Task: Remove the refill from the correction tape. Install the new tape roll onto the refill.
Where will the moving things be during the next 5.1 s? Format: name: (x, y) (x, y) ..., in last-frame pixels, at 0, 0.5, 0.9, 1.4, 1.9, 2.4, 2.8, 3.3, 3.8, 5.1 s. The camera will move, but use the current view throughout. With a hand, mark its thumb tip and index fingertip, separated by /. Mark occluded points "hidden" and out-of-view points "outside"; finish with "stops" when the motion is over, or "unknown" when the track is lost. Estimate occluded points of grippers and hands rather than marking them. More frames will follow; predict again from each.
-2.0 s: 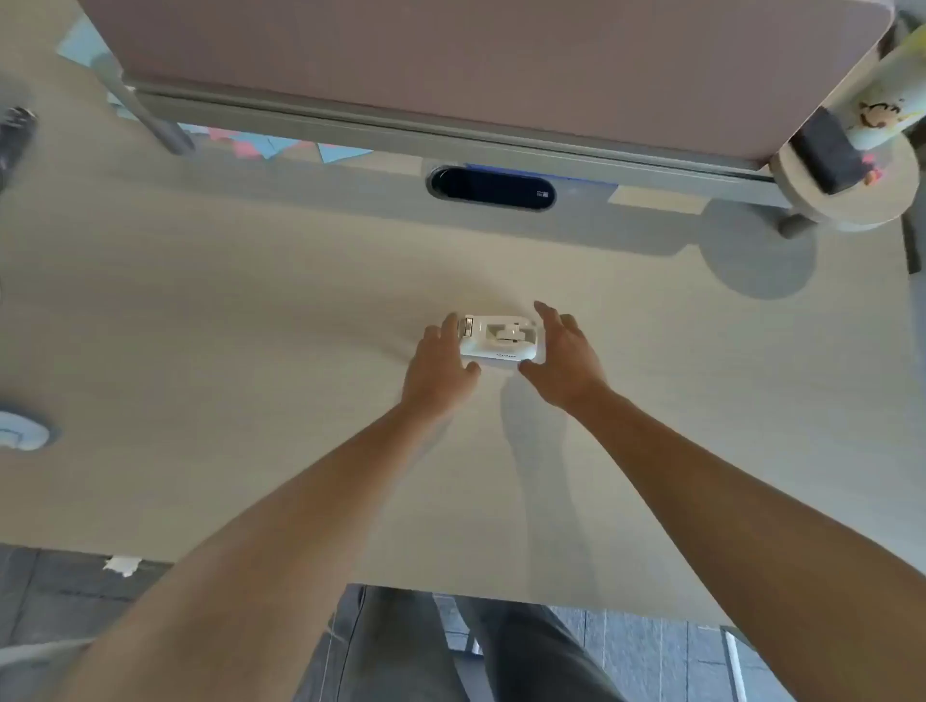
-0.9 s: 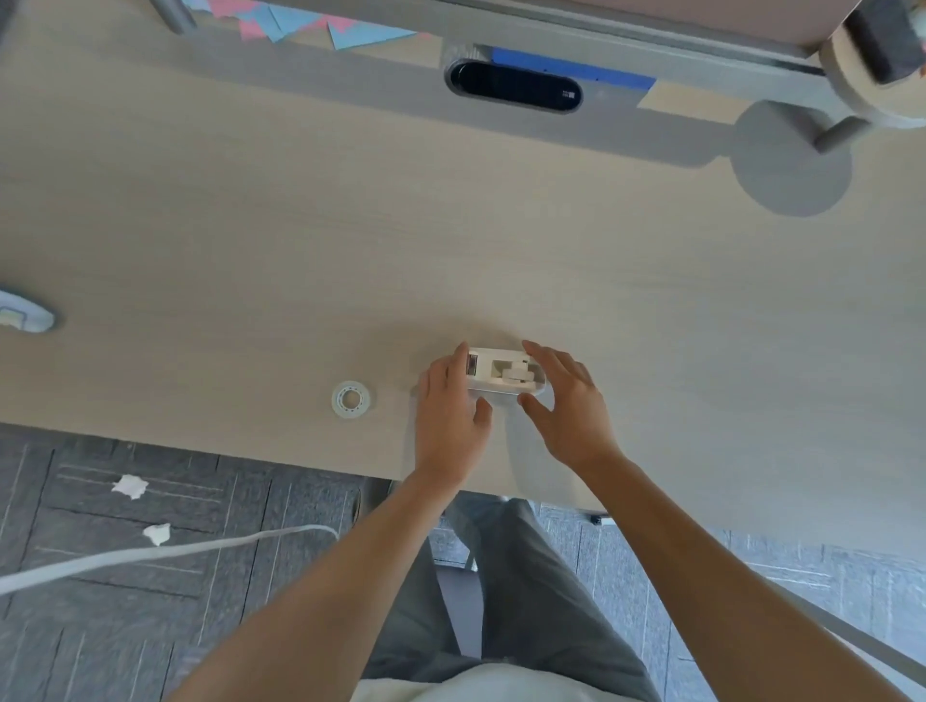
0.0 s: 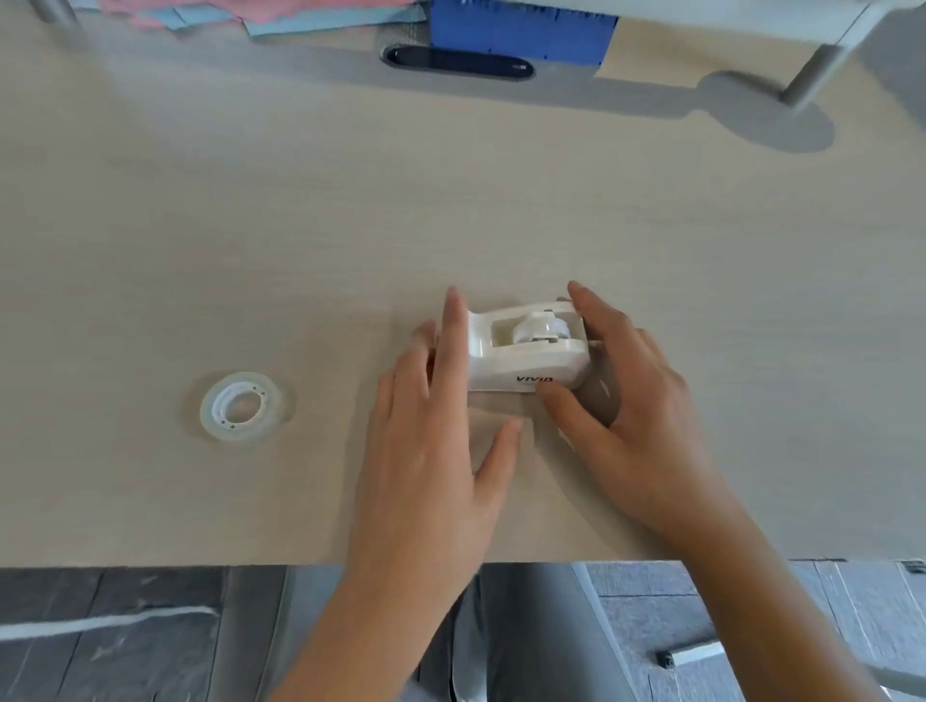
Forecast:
white tape dispenser: (524, 350) (517, 377) (518, 376) (521, 384) (510, 392) stops
small white plastic spindle: (541, 329) (549, 332) (555, 335) (573, 303) (524, 452) (473, 514) (469, 523) (479, 516) (458, 500) (393, 431)
empty white tape core ring: (541, 327) (560, 359) (555, 354) (584, 329) (528, 512) (467, 603) (463, 634) (474, 628) (429, 563) (307, 547)
clear tape roll: (242, 407) (242, 407) (242, 407) (242, 407) (242, 407) (242, 407) (242, 407) (242, 407) (242, 407) (301, 391)
left hand: (516, 415)/(448, 292) (535, 438)/(500, 332) (538, 439)/(494, 338) (542, 440)/(502, 326) (513, 452)/(528, 441) (456, 527)/(459, 488) (449, 547)/(459, 519) (460, 541)/(473, 511) (435, 487)/(433, 484) (276, 419)/(283, 401)
right hand: (549, 389)/(579, 289) (546, 335)/(541, 293) (551, 330)/(542, 320) (592, 296)/(586, 288) (550, 432)/(536, 426) (502, 537)/(476, 484) (500, 527)/(461, 486) (513, 519)/(475, 479) (457, 550)/(456, 489) (401, 439)/(397, 419)

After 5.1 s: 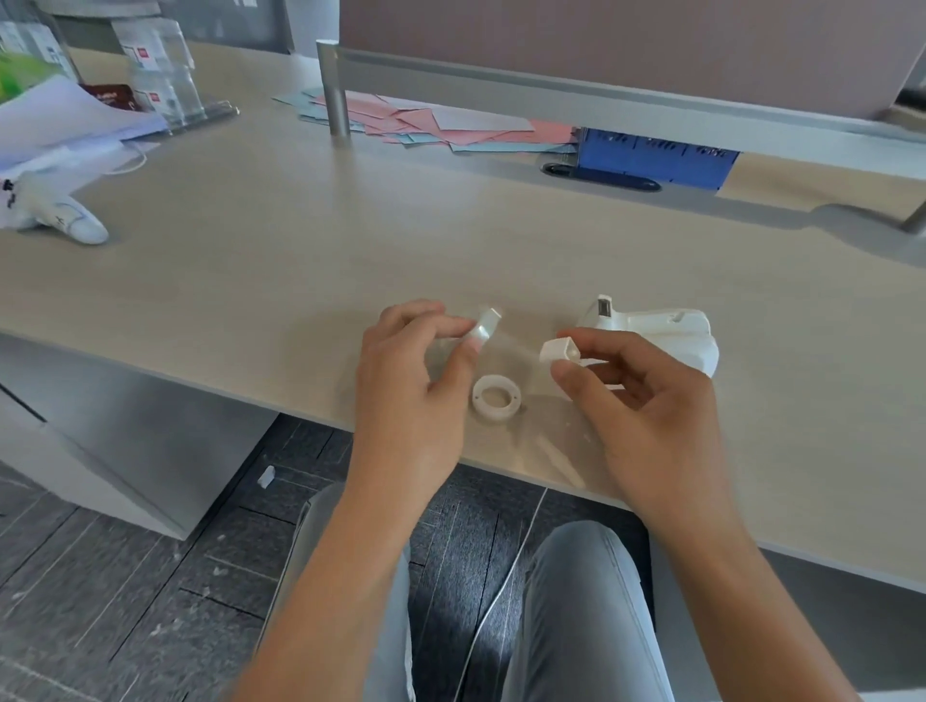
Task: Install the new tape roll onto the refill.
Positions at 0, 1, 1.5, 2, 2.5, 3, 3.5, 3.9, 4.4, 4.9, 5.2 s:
small white plastic spindle: (558, 352) (673, 365) (667, 373) (667, 378) (668, 382) (662, 387) (674, 379) (666, 385) (667, 396) (656, 393) (661, 380)
clear tape roll: (482, 330) (636, 358) (639, 366) (643, 372) (649, 379) (646, 382) (653, 377) (648, 381) (648, 392) (639, 392) (644, 381)
left hand: (468, 338)/(472, 330) (619, 374)/(637, 361) (621, 376)/(645, 363) (628, 378)/(656, 374) (631, 375)/(667, 382) (623, 372)/(651, 370) (633, 379)/(661, 376) (628, 376)/(652, 371) (623, 380)/(652, 380) (613, 385)/(642, 383) (626, 379)/(659, 382)
right hand: (563, 360)/(564, 342) (669, 377)/(697, 335) (662, 393)/(682, 357) (665, 398)/(683, 364) (677, 405)/(671, 372) (676, 410)/(667, 375) (674, 401)/(691, 369) (679, 405)/(678, 372) (691, 409)/(673, 377) (681, 408)/(668, 373) (680, 397)/(676, 369)

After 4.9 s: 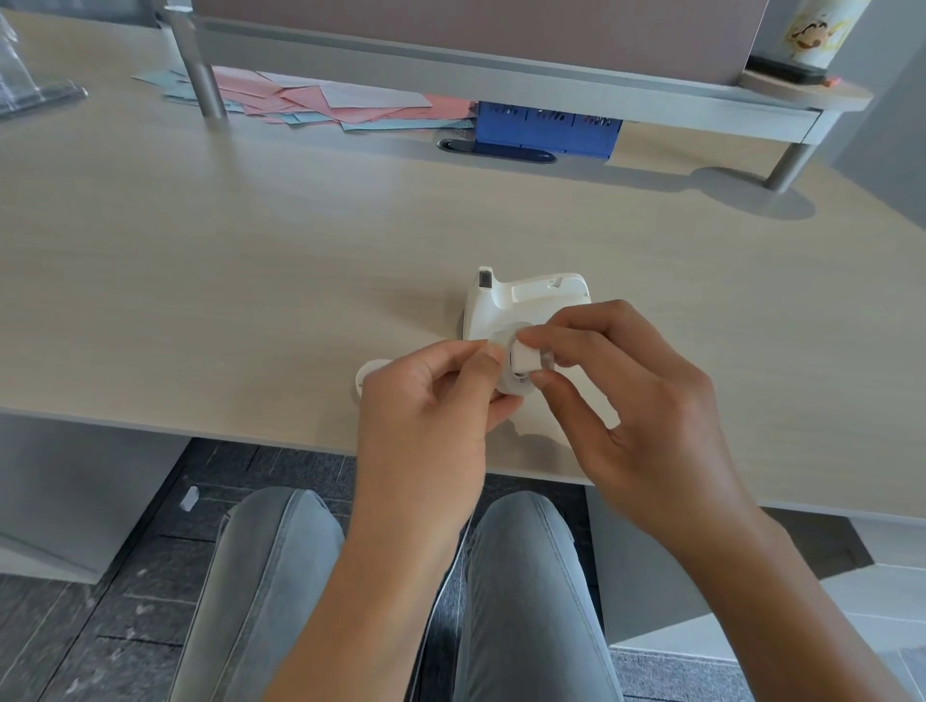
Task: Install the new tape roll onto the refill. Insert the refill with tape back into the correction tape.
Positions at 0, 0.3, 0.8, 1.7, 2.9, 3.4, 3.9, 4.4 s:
small white plastic spindle: (530, 356) (532, 343) (535, 334) (547, 345) (552, 350) (581, 334) (579, 340) (583, 264)
clear tape roll: (512, 358) (512, 346) (514, 335) (544, 344) (551, 348) (561, 332) (578, 337) (581, 261)
left hand: (486, 353)/(514, 347) (496, 346)/(524, 345) (504, 348)/(523, 328) (528, 357)/(534, 336) (534, 355)/(534, 335) (511, 363)/(546, 330) (546, 338)/(560, 318) (560, 374)/(545, 324)
right hand: (554, 368)/(538, 335) (551, 357)/(545, 330) (546, 349)/(535, 321) (578, 358)/(551, 337) (575, 356)/(555, 338) (593, 338)/(574, 331) (592, 350)/(583, 333) (582, 266)/(585, 254)

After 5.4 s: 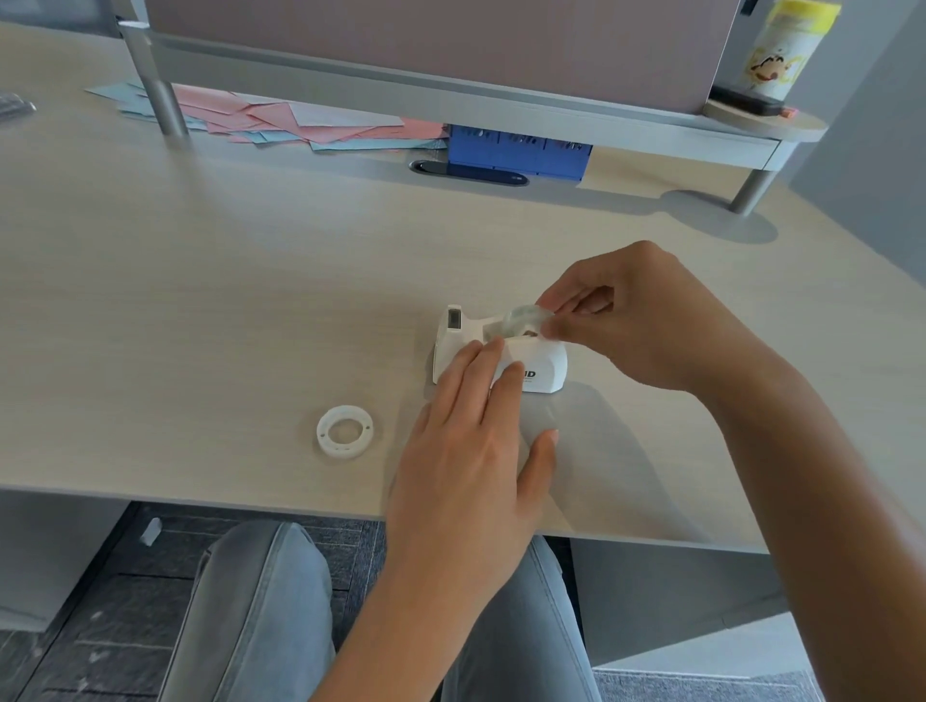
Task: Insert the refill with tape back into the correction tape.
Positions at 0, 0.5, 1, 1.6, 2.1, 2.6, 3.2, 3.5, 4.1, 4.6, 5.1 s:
left hand: (541, 427)/(513, 374) (545, 429)/(516, 353) (545, 431)/(517, 358) (553, 433)/(517, 354) (549, 406)/(517, 342) (545, 303)/(524, 307) (529, 294)/(536, 302) (490, 288)/(505, 295) (416, 305)/(435, 307) (361, 295)/(368, 291) (355, 317)/(362, 316)
right hand: (547, 323)/(542, 314) (536, 323)/(534, 318) (542, 321)/(541, 319) (550, 321)/(537, 315) (539, 325)/(535, 315) (570, 336)/(571, 305) (570, 342)/(570, 308) (541, 334)/(543, 298) (517, 331)/(515, 292) (516, 326)/(513, 292) (459, 293)/(488, 276)

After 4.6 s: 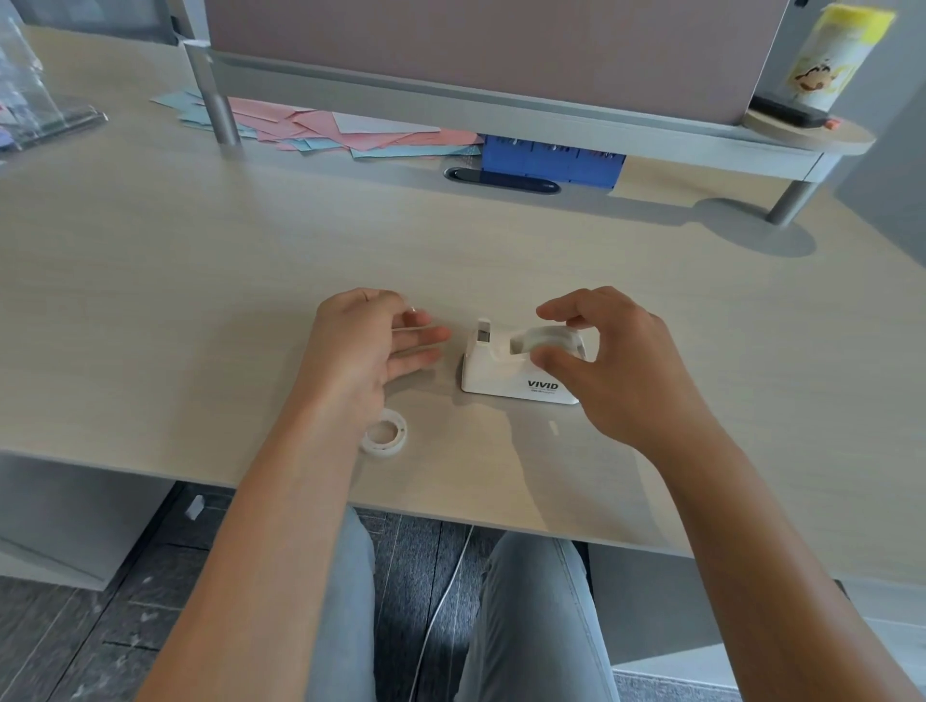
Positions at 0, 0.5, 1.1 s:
left hand: (401, 309)/(407, 305) (394, 327)/(401, 327) (426, 350)/(434, 303)
right hand: (541, 342)/(540, 309) (490, 310)/(516, 293) (565, 312)/(555, 295)

